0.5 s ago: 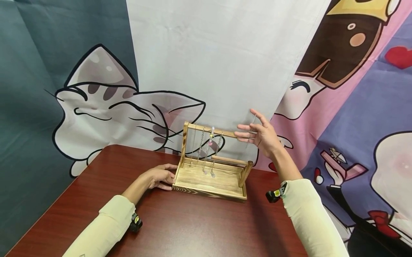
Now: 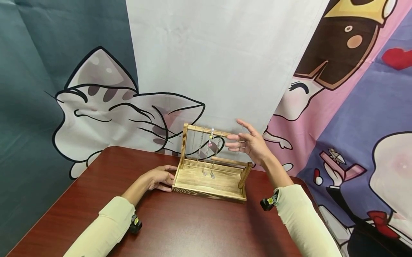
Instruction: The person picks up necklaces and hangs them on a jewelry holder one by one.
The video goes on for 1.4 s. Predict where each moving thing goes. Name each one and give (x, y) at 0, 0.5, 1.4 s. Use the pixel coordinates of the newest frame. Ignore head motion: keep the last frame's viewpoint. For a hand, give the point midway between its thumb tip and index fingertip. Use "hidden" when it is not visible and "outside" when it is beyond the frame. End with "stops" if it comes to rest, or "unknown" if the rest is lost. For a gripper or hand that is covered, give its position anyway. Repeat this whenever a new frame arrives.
thin silver chain necklace: (238, 141) (225, 145) (218, 147)
right hand: (238, 126) (228, 133) (224, 145)

